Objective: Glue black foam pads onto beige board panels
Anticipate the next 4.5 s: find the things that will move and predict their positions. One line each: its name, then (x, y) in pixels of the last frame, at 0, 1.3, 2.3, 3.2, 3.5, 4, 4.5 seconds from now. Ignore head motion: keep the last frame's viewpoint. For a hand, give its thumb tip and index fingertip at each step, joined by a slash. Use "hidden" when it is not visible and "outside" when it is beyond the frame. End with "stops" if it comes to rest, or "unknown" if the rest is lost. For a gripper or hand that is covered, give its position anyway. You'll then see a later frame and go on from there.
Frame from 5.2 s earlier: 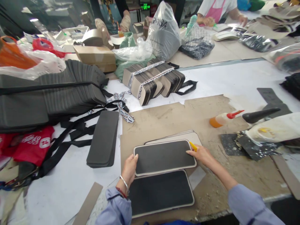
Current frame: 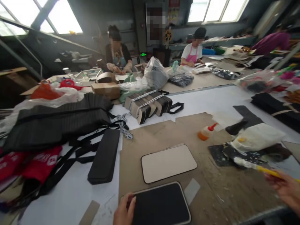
yellow-handled glue brush: (261, 169) (199, 160) (192, 158) (146, 177) (164, 180) (172, 169) (179, 160)
left hand: (135, 198)/(134, 197) (145, 176)/(143, 180) (145, 180)/(143, 182) (145, 184)/(144, 182) (143, 185)/(144, 183) (107, 168)/(103, 166) (107, 169)/(101, 166)
right hand: (272, 162)/(271, 170) (195, 159)/(195, 158) (189, 160)/(189, 157) (148, 177)/(140, 173) (165, 183)/(160, 177) (171, 170)/(166, 164) (177, 163)/(174, 158)

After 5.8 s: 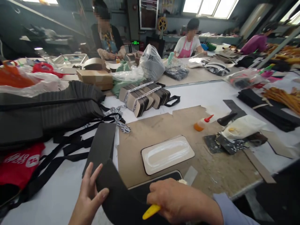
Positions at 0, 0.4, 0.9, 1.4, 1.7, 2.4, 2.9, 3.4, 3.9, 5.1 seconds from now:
yellow-handled glue brush: (155, 209) (195, 193) (212, 170) (187, 140) (187, 141) (188, 140) (188, 140) (190, 141) (191, 141) (212, 144)
beige board panel: (167, 154) (167, 154) (167, 154) (167, 154) (167, 154) (167, 154) (167, 154) (167, 154) (167, 154) (174, 158)
black foam pad: (121, 199) (165, 199) (181, 182) (170, 152) (170, 151) (169, 152) (170, 152) (169, 152) (171, 150) (180, 142)
left hand: (102, 183)/(90, 165) (131, 182)/(130, 185) (148, 173)/(145, 176) (149, 157)/(148, 163) (147, 157)/(147, 163) (148, 156)/(147, 163) (147, 157)/(146, 163) (146, 161)/(143, 159) (167, 153)/(168, 147) (184, 137)/(183, 144)
right hand: (159, 210)/(157, 210) (197, 201)/(197, 202) (204, 175)/(206, 179) (184, 142)/(187, 143) (185, 142)/(188, 144) (185, 141)/(187, 143) (186, 142)/(189, 143) (187, 142)/(190, 145) (188, 142)/(188, 144) (201, 148)/(197, 154)

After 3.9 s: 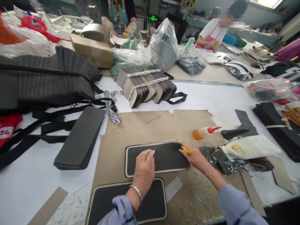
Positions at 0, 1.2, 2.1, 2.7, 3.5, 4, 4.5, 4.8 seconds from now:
yellow-handled glue brush: (185, 150) (212, 171) (208, 144) (187, 167) (169, 188) stops
beige board panel: (158, 158) (160, 169) (169, 156) (159, 164) (132, 202) stops
black foam pad: (159, 158) (163, 166) (168, 156) (155, 169) (130, 206) stops
left hand: (153, 160)/(156, 153) (178, 144)/(175, 152) (137, 157)/(138, 155) (108, 168)/(114, 163) (96, 218)/(99, 214) (96, 216)/(97, 217) (95, 215)/(97, 217) (96, 214)/(96, 219)
right hand: (181, 150)/(181, 153) (196, 173)/(187, 177) (190, 147)/(197, 150) unknown

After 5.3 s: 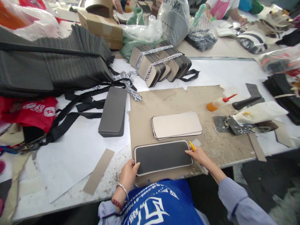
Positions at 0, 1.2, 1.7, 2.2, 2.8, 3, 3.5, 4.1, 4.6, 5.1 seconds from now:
yellow-handled glue brush: (192, 146) (190, 147) (191, 146) (190, 146) (190, 146) (189, 147) (192, 147) (206, 143) (177, 121) (199, 118)
beige board panel: (163, 157) (166, 158) (167, 157) (166, 156) (166, 156) (166, 157) (168, 156) (167, 156) (168, 151) (168, 151)
black foam pad: (163, 157) (166, 157) (167, 156) (166, 155) (166, 156) (166, 157) (168, 156) (167, 156) (168, 151) (168, 151)
left hand: (138, 163)/(135, 169) (139, 164)/(135, 169) (139, 164)/(135, 169) (138, 163)/(135, 169) (138, 162)/(135, 169) (139, 163)/(135, 169) (139, 164)/(136, 168) (136, 163)/(134, 167) (159, 138)/(162, 135) (159, 136)/(161, 134)
right hand: (186, 151)/(190, 152) (186, 150)/(187, 151) (186, 150)/(188, 151) (186, 150)/(186, 151) (186, 150)/(185, 150) (186, 151)/(187, 151) (187, 150)/(189, 152) (200, 142)/(197, 146) (176, 117)/(173, 121) (197, 116)/(195, 118)

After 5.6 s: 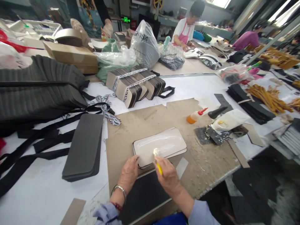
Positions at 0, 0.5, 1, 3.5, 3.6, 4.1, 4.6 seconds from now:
yellow-handled glue brush: (158, 164) (171, 149) (179, 136) hidden hidden (161, 140) (165, 177)
black foam pad: (84, 146) (84, 146) (84, 146) (75, 137) (74, 138) (85, 147) (123, 177)
left hand: (138, 162)/(140, 158) (136, 159)/(138, 157) (139, 165)/(142, 160) (75, 156)/(78, 156) (73, 156)/(78, 156) (56, 179)/(65, 169) (71, 203)/(77, 188)
right hand: (157, 164)/(153, 159) (171, 147)/(169, 146) (176, 138)/(175, 135) unknown

